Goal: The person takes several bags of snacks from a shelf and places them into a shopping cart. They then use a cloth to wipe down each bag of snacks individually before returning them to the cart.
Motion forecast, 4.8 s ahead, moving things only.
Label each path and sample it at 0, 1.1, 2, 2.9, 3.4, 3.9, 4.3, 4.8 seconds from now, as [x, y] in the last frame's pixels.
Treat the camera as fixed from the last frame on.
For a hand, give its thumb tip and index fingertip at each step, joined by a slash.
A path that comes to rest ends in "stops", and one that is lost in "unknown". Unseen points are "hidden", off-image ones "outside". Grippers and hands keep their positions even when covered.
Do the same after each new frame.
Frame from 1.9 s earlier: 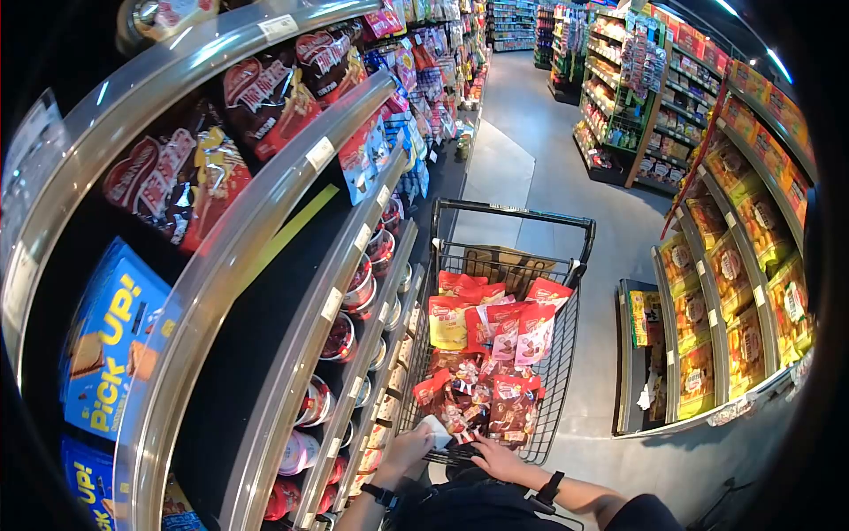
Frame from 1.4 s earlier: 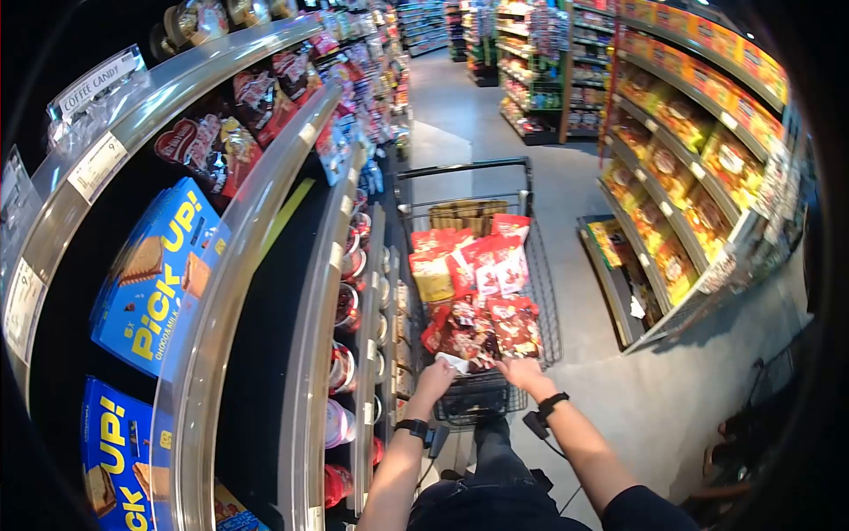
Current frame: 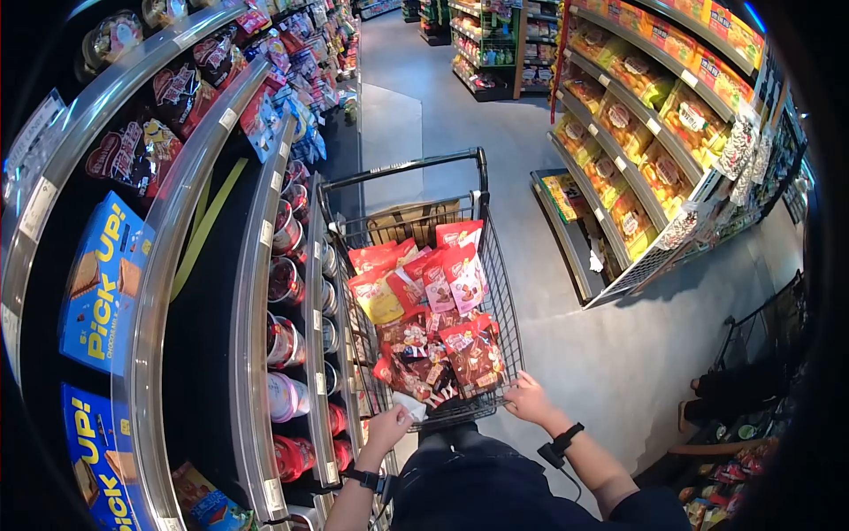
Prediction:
white cloth: [409, 406] [438, 391] [456, 360] [428, 364] [454, 335] [425, 356] [459, 362] [461, 387]
red and brown Nestle wafer bag: hidden [418, 402] [431, 390] [409, 346] [428, 369] [398, 368] [343, 322] [419, 326]
left hand: [411, 416]/[403, 414] [405, 355]/[410, 344] [419, 360]/[409, 320] [394, 384]/[413, 367] [407, 398]/[427, 385] [366, 388]/[384, 374] [359, 380]/[338, 346] [446, 415]/[434, 369]
right hand: [507, 403]/[507, 398] [437, 377]/[432, 357] [444, 380]/[449, 373] [435, 420]/[408, 381] [424, 359]/[399, 337] [432, 387]/[408, 362] [493, 322]/[463, 325] [457, 332]/[439, 325]

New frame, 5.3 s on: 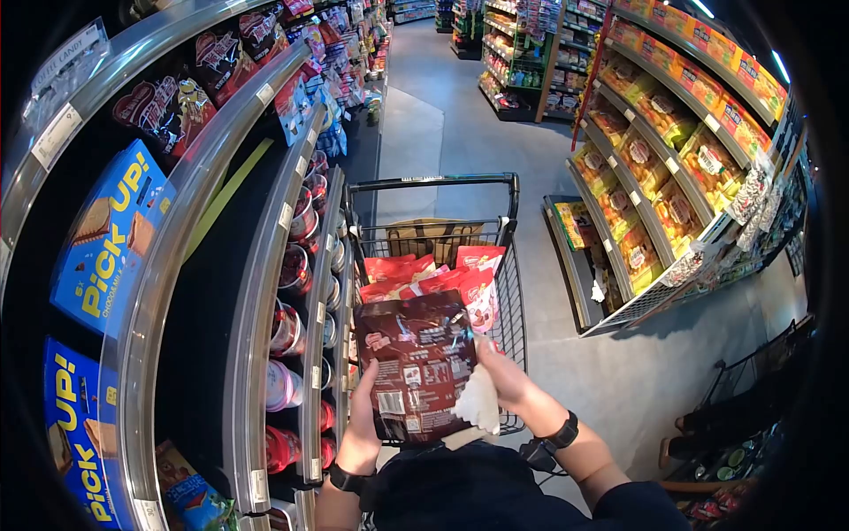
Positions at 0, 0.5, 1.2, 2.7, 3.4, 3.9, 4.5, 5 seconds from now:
white cloth: [476, 404] [439, 365] [435, 411] [437, 362] [426, 361] [421, 416] [466, 435] [475, 421]
red and brown Nestle wafer bag: [418, 368] [423, 365] [402, 372] [392, 367] [392, 370] [357, 361] [420, 354] [395, 417]
left hand: [377, 364]/[398, 353] [385, 376]/[409, 363] [364, 375]/[398, 371] [348, 360]/[387, 350] [350, 370]/[384, 359] [308, 367]/[337, 348] [443, 395]/[427, 355] [386, 451]/[380, 422]
right hand: [481, 337]/[455, 344] [430, 451]/[395, 402] [437, 438]/[409, 427] [440, 394]/[419, 379] [422, 394]/[406, 370] [436, 438]/[412, 429] [437, 369]/[421, 371] [437, 402]/[419, 393]

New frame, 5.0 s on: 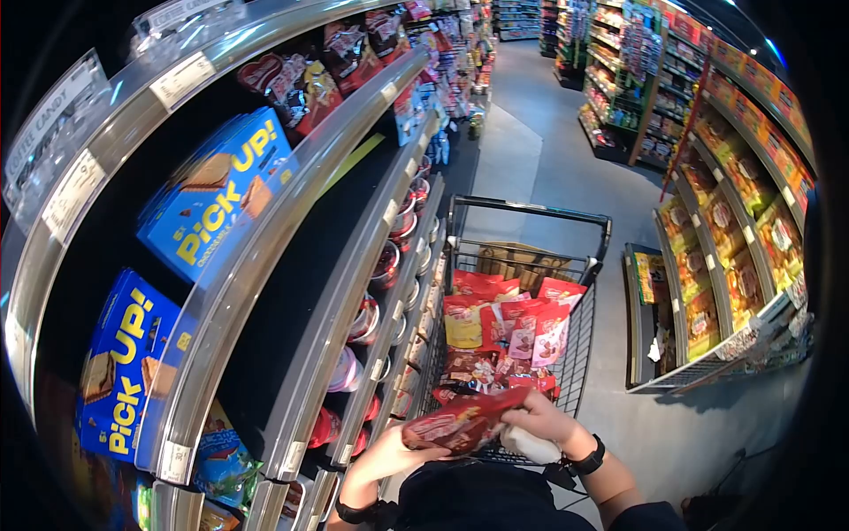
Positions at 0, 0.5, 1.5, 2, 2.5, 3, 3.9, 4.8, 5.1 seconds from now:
white cloth: [531, 442] [524, 426] [544, 432] [561, 459] [556, 450] [554, 456] [459, 417] [611, 386] [515, 396]
red and brown Nestle wafer bag: [464, 422] [244, 391] [251, 394] stops
red and brown Nestle wafer bag: [471, 368] [471, 368] [471, 368] [471, 368] [537, 380] [501, 396] [465, 367] [431, 362] [456, 369]
left hand: [444, 452]/[446, 425] [259, 408]/[242, 402] [426, 403]/[421, 394] [473, 386]/[475, 372] [526, 420]/[544, 407] [477, 389]/[483, 376] [440, 380]/[457, 371] [380, 372]/[406, 348] [434, 392]/[444, 370]
right hand: [503, 418]/[488, 406] [515, 388]/[498, 392] [535, 390]/[521, 395] [559, 415]/[545, 417] [564, 394]/[546, 395] [523, 427]/[514, 411] [464, 434]/[449, 407] [576, 388]/[572, 361] [499, 409]/[507, 362]

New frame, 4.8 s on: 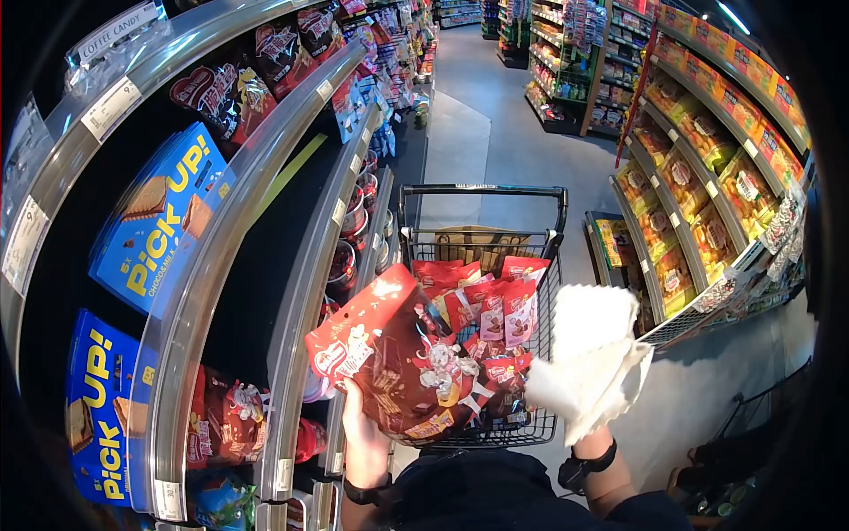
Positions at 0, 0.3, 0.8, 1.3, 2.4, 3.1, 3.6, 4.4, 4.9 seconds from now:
white cloth: [589, 358] [487, 385] [460, 430] [528, 415] [439, 368] [468, 393] [473, 459] [461, 442] [449, 445]
red and brown Nestle wafer bag: [394, 361] [423, 364] [414, 355] [449, 350] [434, 361] [395, 359] [372, 368] [395, 366] [378, 395]
left hand: [344, 378]/[368, 349] [404, 391]/[411, 366] [367, 374]/[386, 349] [401, 350]/[418, 337] [451, 427]/[449, 399] [440, 422]/[431, 393] [421, 419]/[413, 393] [343, 425]/[308, 404] [246, 435]/[234, 438]
right hand: [552, 365]/[544, 338] [473, 401]/[471, 351] [478, 440]/[457, 433] [495, 377]/[487, 371] [450, 411]/[420, 384] [459, 395]/[445, 365] [470, 445]/[457, 432] [416, 413]/[409, 404] [404, 427]/[396, 418]

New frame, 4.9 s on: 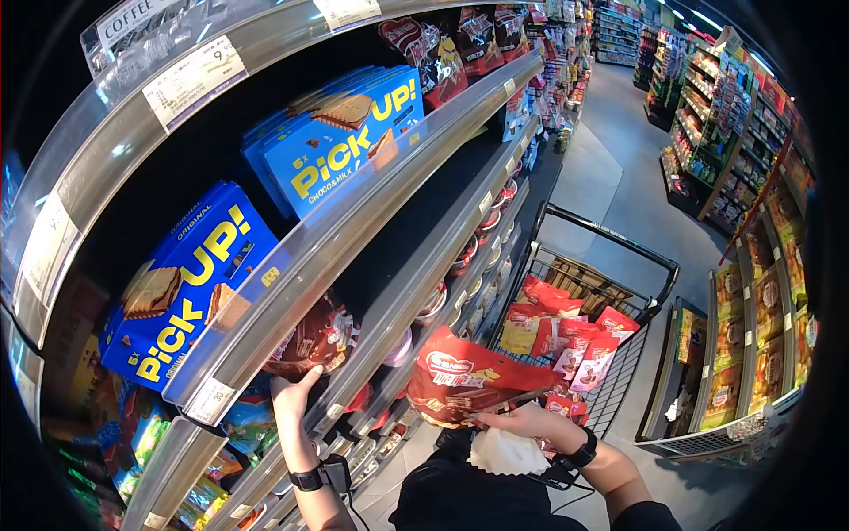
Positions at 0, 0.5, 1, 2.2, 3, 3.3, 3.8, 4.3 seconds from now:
white cloth: [508, 451] [508, 450] [465, 430] [545, 460] [574, 496] [602, 489] [602, 407] [576, 423]
red and brown Nestle wafer bag: [475, 381] [474, 394] [334, 392] [320, 340] stops
red and brown Nestle wafer bag: [566, 409] [566, 409] [566, 409] [566, 409] [566, 409] [578, 421] [600, 386] [559, 369]
left hand: [318, 368]/[300, 365] [331, 390]/[283, 365] [337, 407]/[311, 392] [298, 401]/[282, 410] [545, 430]/[531, 421] [571, 426]/[566, 425] [573, 395]/[588, 386] [529, 377]/[554, 370]
right hand: [480, 419]/[474, 409] [479, 423]/[471, 408] [440, 400]/[430, 378] [541, 427]/[537, 416] [603, 474]/[603, 468] [639, 479]/[632, 472] [577, 423]/[614, 379] [577, 428]/[597, 392]

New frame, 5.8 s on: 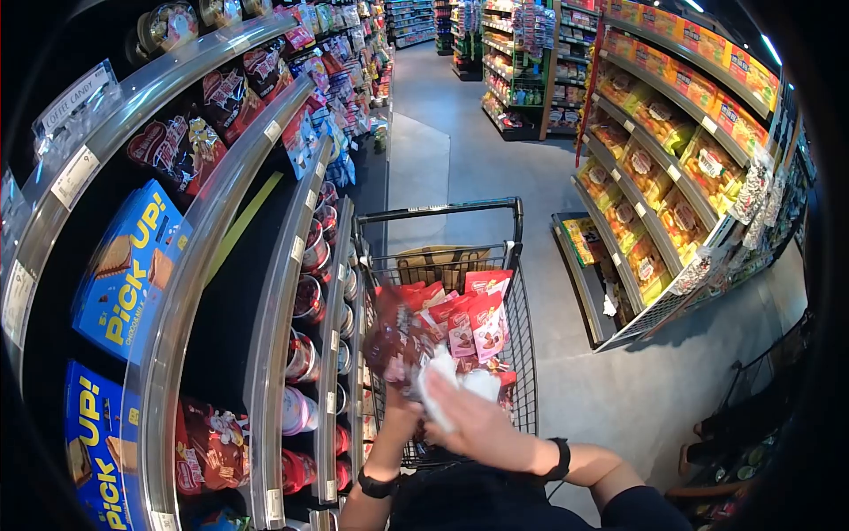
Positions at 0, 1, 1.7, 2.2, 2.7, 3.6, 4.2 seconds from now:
white cloth: [451, 385] [431, 392] [436, 426] [440, 381] [422, 419] [423, 474] [410, 463]
red and brown Nestle wafer bag: [398, 345] [426, 361] [440, 381] [419, 387] [409, 376] [387, 385] [315, 471]
left hand: [421, 399]/[399, 354] [423, 427]/[407, 393] [420, 446]/[415, 417] [418, 427]/[400, 398] [409, 441]/[402, 416] [373, 430]/[348, 395] [331, 496]/[296, 470]
right hand: [434, 428]/[432, 383] [413, 407]/[389, 382] [423, 466]/[411, 457] [435, 374]/[409, 358] [407, 445]/[382, 437] [388, 454]/[380, 430] [378, 451]/[362, 438]

